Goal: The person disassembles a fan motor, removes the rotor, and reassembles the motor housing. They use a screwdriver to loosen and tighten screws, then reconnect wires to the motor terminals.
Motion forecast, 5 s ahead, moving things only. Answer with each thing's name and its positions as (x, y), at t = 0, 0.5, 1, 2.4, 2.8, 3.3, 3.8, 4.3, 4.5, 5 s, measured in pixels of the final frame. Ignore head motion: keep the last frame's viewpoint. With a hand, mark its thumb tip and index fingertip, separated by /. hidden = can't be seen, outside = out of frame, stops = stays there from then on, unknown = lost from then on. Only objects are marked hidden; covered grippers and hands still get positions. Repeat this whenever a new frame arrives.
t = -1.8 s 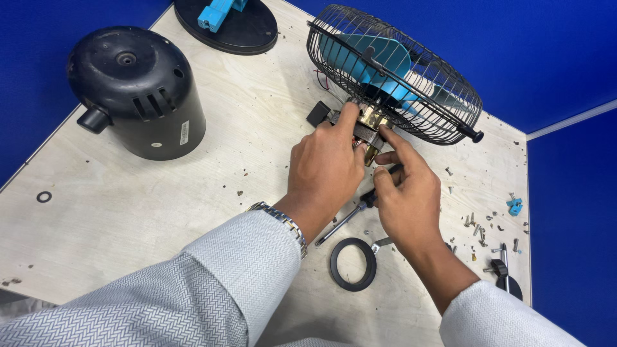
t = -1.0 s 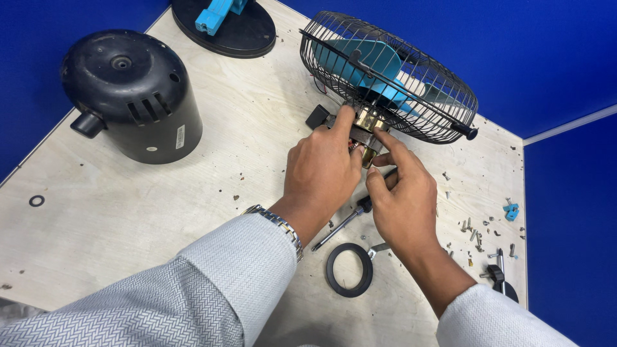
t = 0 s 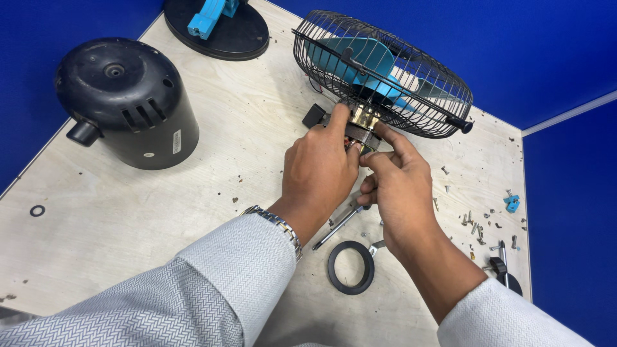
left hand: (357, 149)/(346, 123) (357, 147)/(346, 123) (357, 147)/(345, 125) (358, 147)/(345, 125) (359, 149)/(345, 125) (361, 147)/(322, 113) (365, 149)/(349, 108) (362, 151)/(346, 119) (362, 151)/(346, 123) (361, 151)/(346, 124)
right hand: (367, 157)/(372, 125) (367, 149)/(371, 128) (364, 156)/(374, 123) (368, 160)/(377, 120) (375, 149)/(375, 127) (376, 143)/(377, 128) (368, 151)/(376, 126) (373, 158)/(377, 121) (375, 161)/(375, 125) (376, 172)/(382, 126)

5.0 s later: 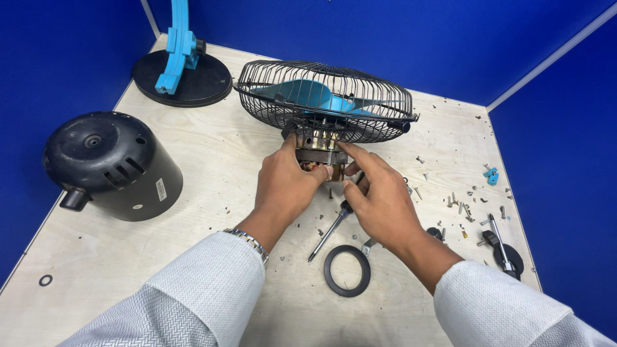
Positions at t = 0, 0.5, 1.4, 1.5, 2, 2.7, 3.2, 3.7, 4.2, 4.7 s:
fan head with black cage, blue blades and motor: (325, 109) (325, 111) (322, 116) (321, 115) (320, 114) (317, 115) stops
large black-handled screwdriver: (507, 264) (507, 264) (507, 264) (507, 264) (507, 264) (507, 264) (507, 264) (507, 264) (507, 264) (496, 273)
left hand: (329, 170)/(309, 149) (329, 174)/(304, 145) (333, 180)/(291, 143) (332, 179)/(291, 142) (330, 176)/(290, 141) (330, 177)/(291, 145) (326, 176)/(295, 150) (328, 176)/(296, 152) stops
right hand: (347, 186)/(340, 142) (357, 192)/(335, 148) (338, 153)/(338, 155) (341, 154)/(341, 157) (340, 151)/(340, 153) (337, 149)/(340, 152) (341, 161)/(336, 153) (339, 156)/(335, 151) (389, 207)/(388, 186) (477, 288)/(492, 270)

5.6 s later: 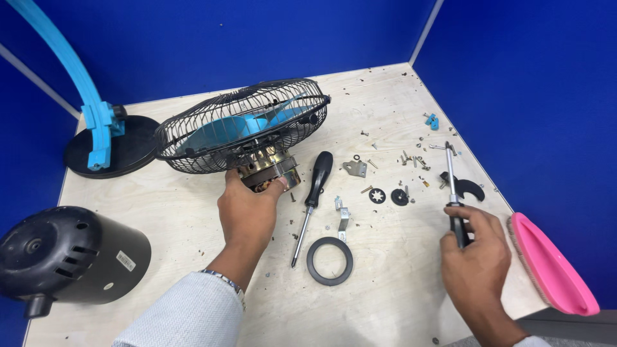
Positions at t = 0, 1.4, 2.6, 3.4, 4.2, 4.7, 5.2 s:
large black-handled screwdriver: (456, 212) (327, 237) (328, 236) (329, 233) (328, 233) (327, 232) (333, 228)
left hand: (284, 181)/(249, 172) (279, 179)/(261, 167) (268, 168)/(259, 168) (274, 159)/(245, 161) (272, 158)/(247, 158) (271, 156)/(254, 160) (269, 156)/(252, 166)
right hand: (451, 237)/(448, 214) (328, 259)/(331, 228) (321, 257)/(330, 229) (322, 256)/(329, 227) (322, 258)/(329, 227) (319, 257)/(325, 227) (329, 248)/(332, 225)

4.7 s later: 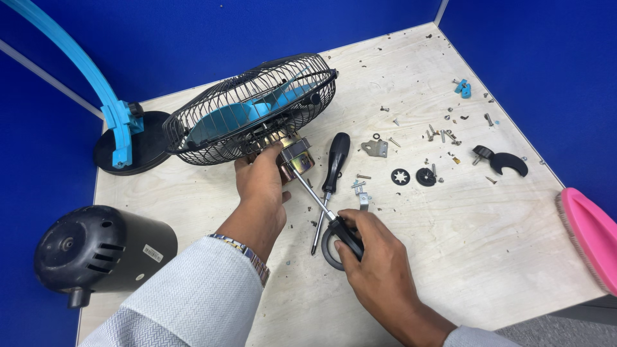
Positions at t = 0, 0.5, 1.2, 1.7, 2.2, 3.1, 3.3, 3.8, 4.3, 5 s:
fan head with black cage, blue blades and motor: (254, 115) (253, 114) (249, 100) (239, 94) (235, 100) (229, 121) (227, 125) (231, 130) stops
large black-handled screwdriver: (336, 223) (342, 218) (335, 214) (333, 206) (350, 193) (368, 218) (370, 221) (375, 221) (379, 219) (387, 208)
brass motor end cap: (295, 166) (295, 165) (293, 155) (297, 142) (300, 142) (307, 168) (307, 170) stops
left hand: (277, 147)/(262, 152) (276, 146)/(263, 158) (271, 131)/(276, 133) (260, 117)/(273, 116) (261, 114)/(277, 116) (262, 146)/(284, 140) (259, 149)/(283, 137) (259, 149)/(284, 145) (262, 148)/(282, 149) (266, 142)/(285, 150)
right hand: (337, 245)/(341, 213) (346, 235)/(348, 211) (337, 231)/(339, 207) (337, 216)/(328, 204) (353, 197)/(349, 161) (369, 226)/(367, 207) (372, 233)/(372, 210) (375, 233)/(377, 205) (377, 233)/(382, 206) (387, 224)/(393, 199)

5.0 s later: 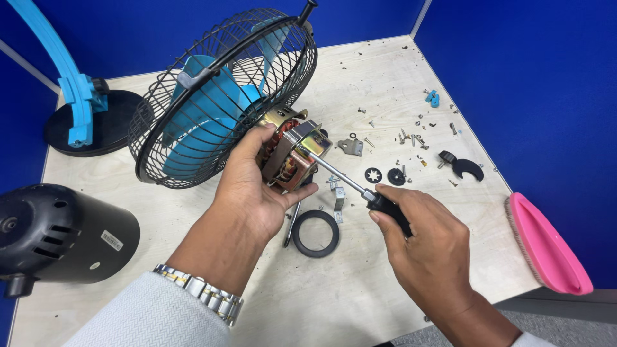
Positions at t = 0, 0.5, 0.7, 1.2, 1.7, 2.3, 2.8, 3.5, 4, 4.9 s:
fan head with black cage, blue blades and motor: (231, 104) (230, 102) (236, 107) (216, 98) (211, 100) (207, 99) (210, 95) (210, 94) (200, 87) (201, 92)
large black-handled screwdriver: (377, 200) (379, 199) (369, 186) (378, 190) (375, 182) (378, 187) (377, 186) (374, 182) (355, 187) (370, 217)
brass motor end cap: (306, 158) (308, 156) (310, 159) (302, 145) (298, 143) (296, 140) (297, 142) (296, 140) (287, 130) (295, 126)
left hand: (268, 120)/(281, 134) (269, 114)/(280, 130) (282, 125)/(290, 133) (258, 111)/(271, 126) (252, 108)/(269, 123) (248, 106)/(267, 124) (248, 104)/(268, 121) (244, 100)/(274, 117) (214, 103)/(278, 108) (239, 103)/(271, 110)
right hand: (375, 215)/(383, 192) (377, 212)/(385, 186) (368, 201)/(378, 174) (380, 209)/(389, 182) (372, 201)/(379, 172) (373, 203)/(383, 180) (374, 204)/(384, 184) (368, 198)/(379, 175) (353, 211)/(361, 184) (264, 138)/(296, 83)

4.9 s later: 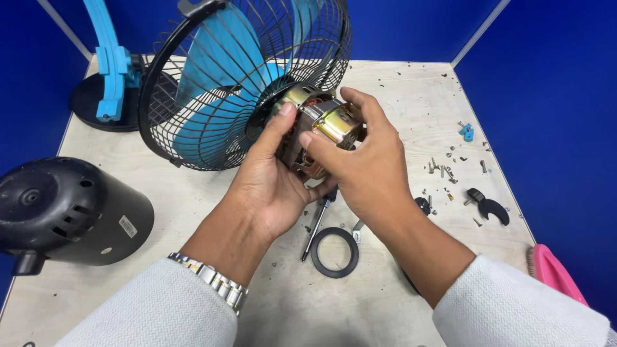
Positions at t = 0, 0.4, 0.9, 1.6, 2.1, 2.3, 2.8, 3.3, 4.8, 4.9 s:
fan head with black cage, blue blades and motor: (251, 85) (249, 89) (231, 90) (228, 87) (228, 94) (229, 96) (223, 98) (229, 101) (233, 111) (229, 109)
brass motor end cap: (337, 132) (334, 131) (331, 123) (368, 131) (395, 207) (395, 199) (432, 149) (401, 130) stops
left hand: (288, 102)/(313, 112) (284, 94)/(309, 110) (267, 80)/(306, 91) (264, 78)/(305, 88) (257, 86)/(299, 94) (253, 88)/(296, 97) (245, 88)/(290, 99) (260, 93)/(305, 99) (280, 99)/(313, 108) (280, 94)/(317, 108)
right hand: (306, 139)/(344, 90) (311, 144)/(349, 92) (312, 135)/(341, 72) (341, 140)/(372, 97) (369, 222)/(395, 184) (375, 203)/(408, 174) (415, 169)/(422, 133) (365, 124)/(386, 80) (289, 139)/(330, 81) (287, 143)/(326, 85)

